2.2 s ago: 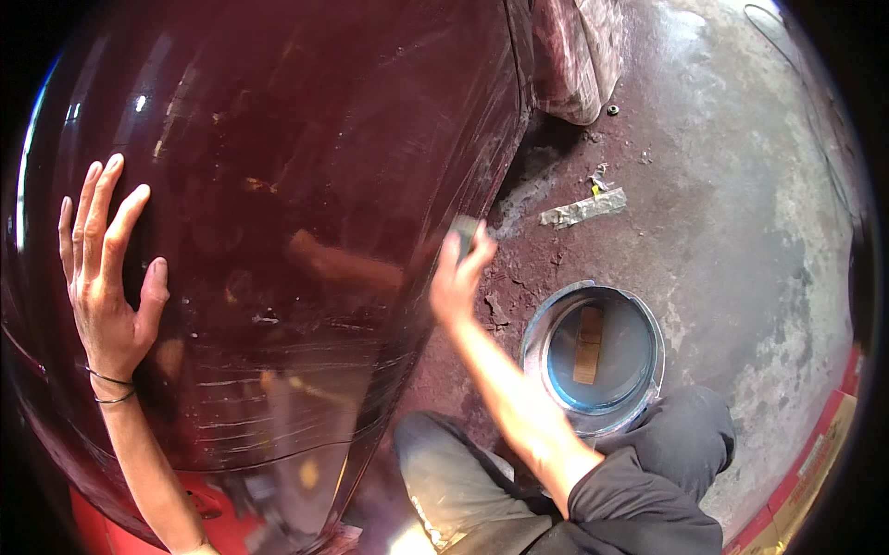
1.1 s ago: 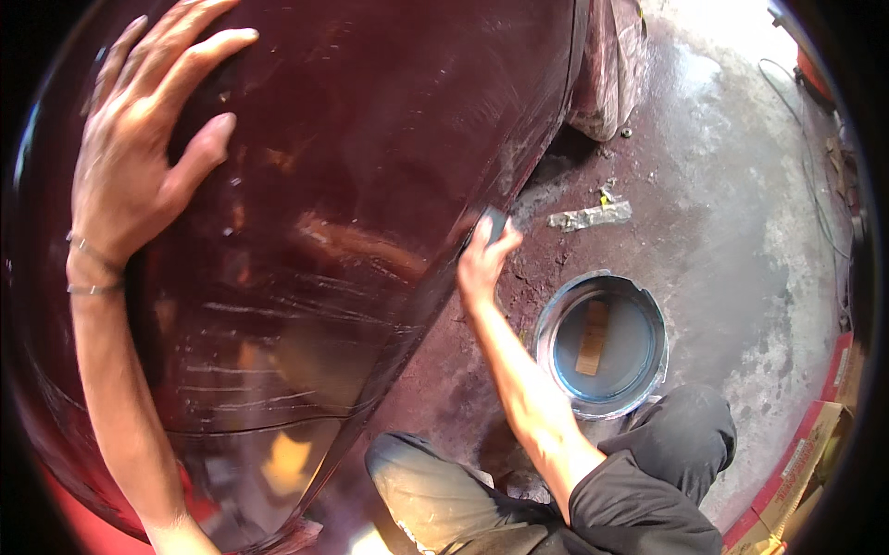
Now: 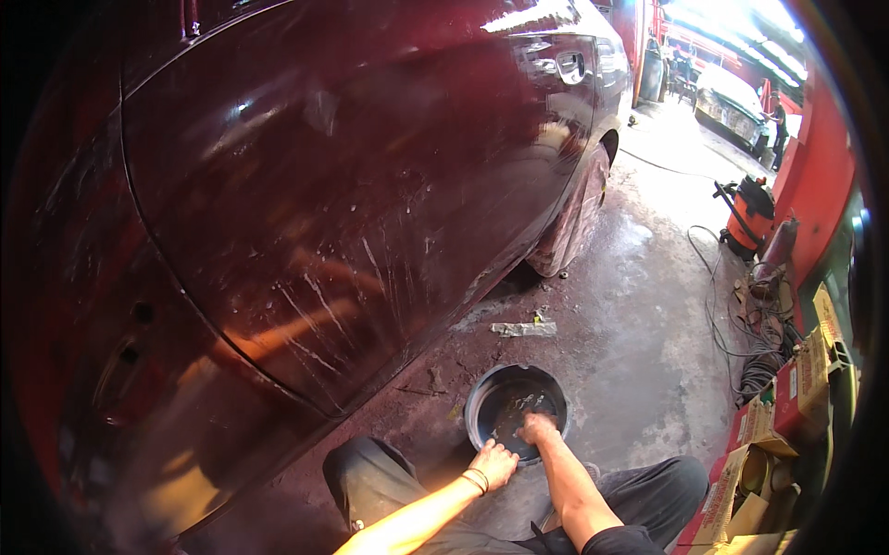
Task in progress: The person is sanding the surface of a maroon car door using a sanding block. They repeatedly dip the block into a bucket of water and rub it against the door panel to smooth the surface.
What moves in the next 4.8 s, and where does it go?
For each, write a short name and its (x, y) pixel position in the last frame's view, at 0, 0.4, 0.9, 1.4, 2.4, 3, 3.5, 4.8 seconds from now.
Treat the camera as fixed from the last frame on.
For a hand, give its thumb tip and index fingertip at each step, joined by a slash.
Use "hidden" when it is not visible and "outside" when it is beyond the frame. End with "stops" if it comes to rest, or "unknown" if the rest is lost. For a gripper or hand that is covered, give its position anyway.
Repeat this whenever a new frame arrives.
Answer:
green sanding block wrapped in sandpaper: (525, 432) (504, 444) (519, 418) (543, 424) (450, 351) (289, 272) (236, 309) (397, 427)
round dark water bucket: (517, 413) (492, 434) (494, 442) (482, 443) (480, 439) (478, 447) (463, 446) (426, 496)
left hand: (508, 472)/(507, 464) (524, 474)/(511, 476) (496, 481)/(492, 479) (492, 469)/(487, 472) (442, 486)/(420, 480) (476, 450)/(467, 459) (470, 466)/(471, 473) (402, 478)/(391, 467)
right hand: (516, 434)/(528, 414) (508, 457)/(502, 439) (512, 436)/(516, 413) (539, 436)/(540, 411) (445, 367)/(445, 333) (268, 268)/(269, 230) (235, 301)/(229, 275) (402, 418)/(413, 396)

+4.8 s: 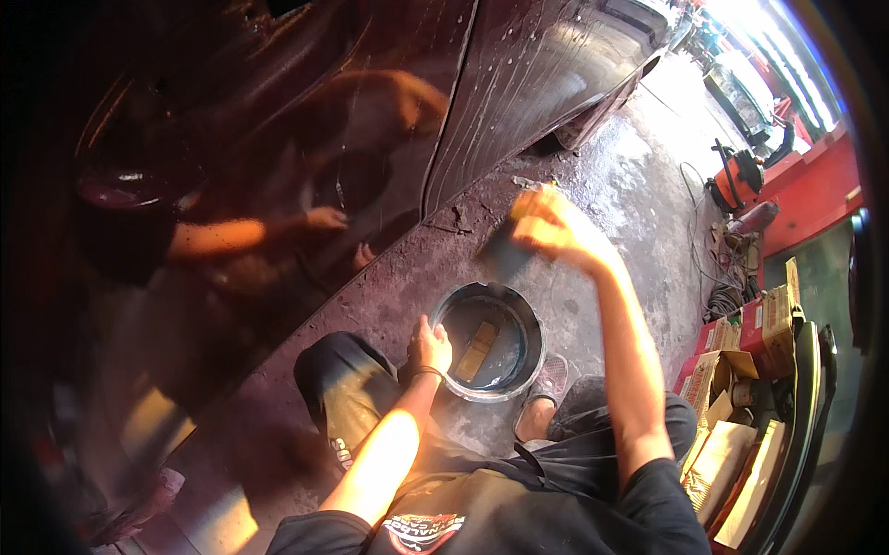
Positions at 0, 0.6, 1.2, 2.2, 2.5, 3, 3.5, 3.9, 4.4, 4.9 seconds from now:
green sanding block wrapped in sandpaper: (506, 247) (509, 309) (513, 289) (522, 282) (488, 319) (480, 303) (479, 309) (478, 316) (475, 314) (480, 338)
left hand: (441, 327)/(424, 316) (483, 326)/(476, 315) (496, 270)/(520, 268) (454, 318)/(450, 293) (447, 302)/(460, 285) (449, 303)/(455, 279) (463, 314)/(468, 287) (430, 308)/(466, 289) (470, 317)/(461, 296) (471, 330)/(467, 311)
right hand: (523, 234)/(521, 216) (495, 322)/(506, 303) (500, 312)/(521, 255) (512, 287)/(511, 256) (497, 311)/(476, 287) (481, 319)/(493, 275) (476, 329)/(491, 290) (478, 327)/(488, 294) (474, 331)/(476, 306) (478, 351)/(473, 321)

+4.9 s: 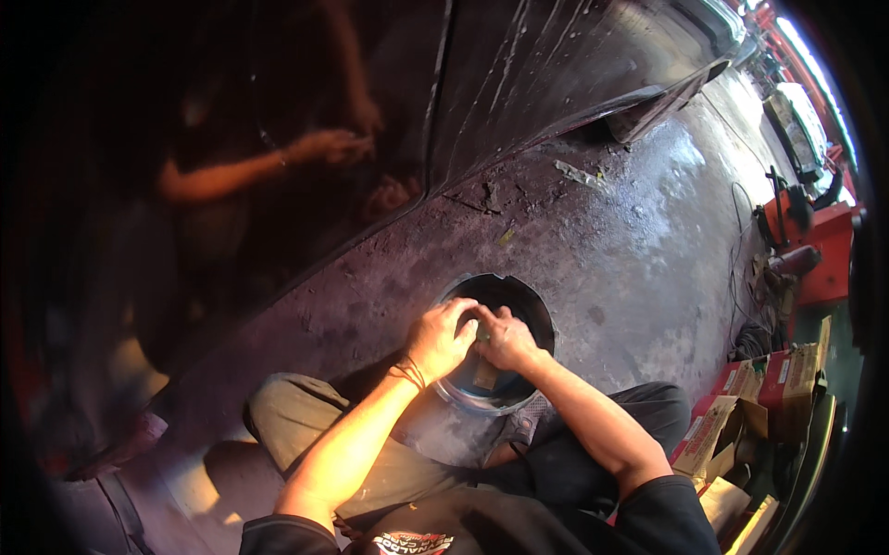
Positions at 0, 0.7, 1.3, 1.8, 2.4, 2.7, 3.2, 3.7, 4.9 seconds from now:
green sanding block wrapped in sandpaper: (483, 330) (519, 337) (495, 318) (478, 318) (481, 315) (496, 320) (484, 350) (596, 19) hidden
left hand: (472, 323)/(471, 300) (519, 328)/(517, 314) (498, 317)/(490, 294) (483, 316)/(473, 295) (482, 313)/(472, 290) (494, 323)/(482, 297) (472, 326)/(480, 307) (299, 45)/outside unknown
right hand: (479, 345)/(479, 310) (518, 336)/(532, 322) (683, 266)/(675, 295) (590, 273)/(594, 284) (522, 296)/(536, 287) (479, 316)/(497, 303) (477, 355)/(486, 335) (553, 25)/outside unknown

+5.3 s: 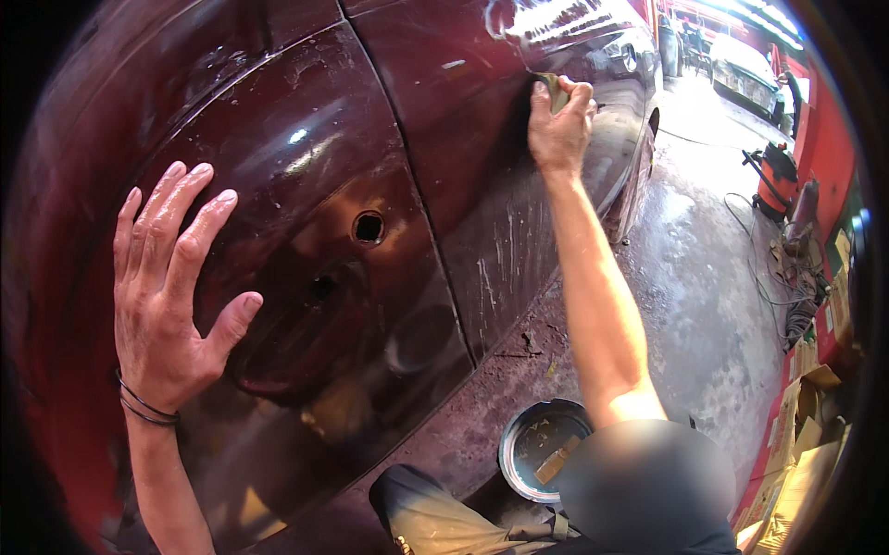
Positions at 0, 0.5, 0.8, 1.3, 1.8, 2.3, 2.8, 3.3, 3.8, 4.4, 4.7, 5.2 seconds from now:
green sanding block wrapped in sandpaper: (553, 93) (534, 113) (506, 119) (445, 177) (442, 188) (502, 180) (466, 143) (478, 145) (471, 221) (507, 223) (492, 266) (471, 298)
left hand: (250, 292)/(223, 194) (244, 294)/(219, 200) (239, 289)/(215, 199) (252, 302)/(218, 201) (247, 300)/(217, 201) (244, 297)/(221, 198) (242, 295)/(226, 200) (240, 293)/(229, 201) (233, 293)/(224, 203) (220, 289)/(216, 194) (225, 285)/(223, 188) (231, 284)/(225, 189)
right hand: (528, 88)/(552, 86) (510, 108)/(539, 101) (484, 117)/(520, 97) (426, 198)/(452, 160) (418, 201)/(454, 170) (486, 179)/(524, 168) (465, 137)/(500, 117) (466, 139)/(502, 118) (469, 201)/(507, 186) (501, 217)/(531, 204) (478, 267)/(512, 250) (441, 300)/(471, 276)

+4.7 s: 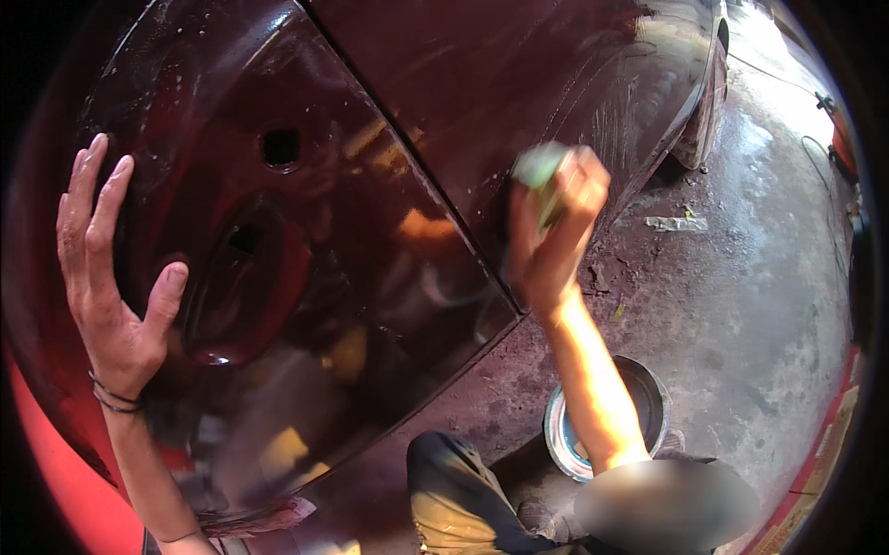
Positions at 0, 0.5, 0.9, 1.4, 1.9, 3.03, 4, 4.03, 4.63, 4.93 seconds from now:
green sanding block wrapped in sandpaper: (542, 182) (510, 228) (502, 192) (510, 185) (534, 173) (567, 127) (462, 173) (491, 186) (566, 170) (582, 167)
left hand: (162, 256)/(122, 156) (169, 252)/(127, 155) (161, 252)/(121, 160) (179, 166)/(182, 59) (180, 176)/(182, 70) (180, 157)/(181, 59) (177, 162)/(178, 58) (173, 161)/(175, 57) (176, 173)/(170, 78) (173, 169)/(170, 71)
right hand: (524, 185)/(568, 159) (471, 231)/(504, 197) (474, 185)/(521, 149) (492, 173)/(544, 146) (519, 165)/(570, 142) (551, 126)/(594, 104) (457, 185)/(502, 146) (466, 196)/(512, 161) (541, 172)/(585, 164) (561, 161)/(604, 161)

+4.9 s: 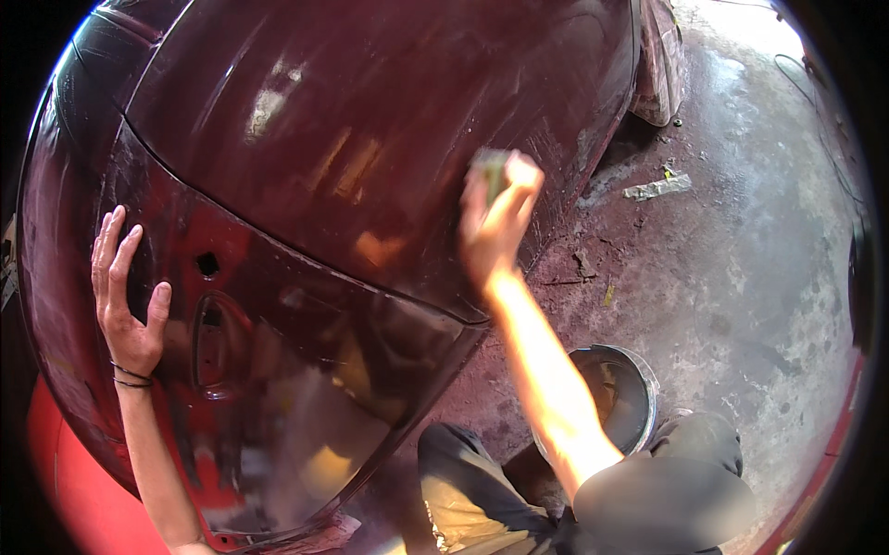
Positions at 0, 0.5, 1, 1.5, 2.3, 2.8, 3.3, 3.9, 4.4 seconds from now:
green sanding block wrapped in sandpaper: (490, 176) (479, 137) (425, 135) (411, 168) outside outside outside (371, 241) (364, 235)
left hand: (160, 281)/(136, 225) (161, 280)/(138, 226) (162, 282)/(138, 229) (159, 283)/(137, 229) (172, 273)/(142, 221) (186, 267)/(155, 216) (180, 266)/(149, 220) (168, 272)/(131, 232) (169, 260)/(140, 219)
right hand: (469, 177)/(510, 163) (461, 141)/(498, 122) (413, 144)/(436, 116) (401, 171)/(434, 141) outside outside outside (372, 244)/(349, 222) (366, 242)/(344, 215)

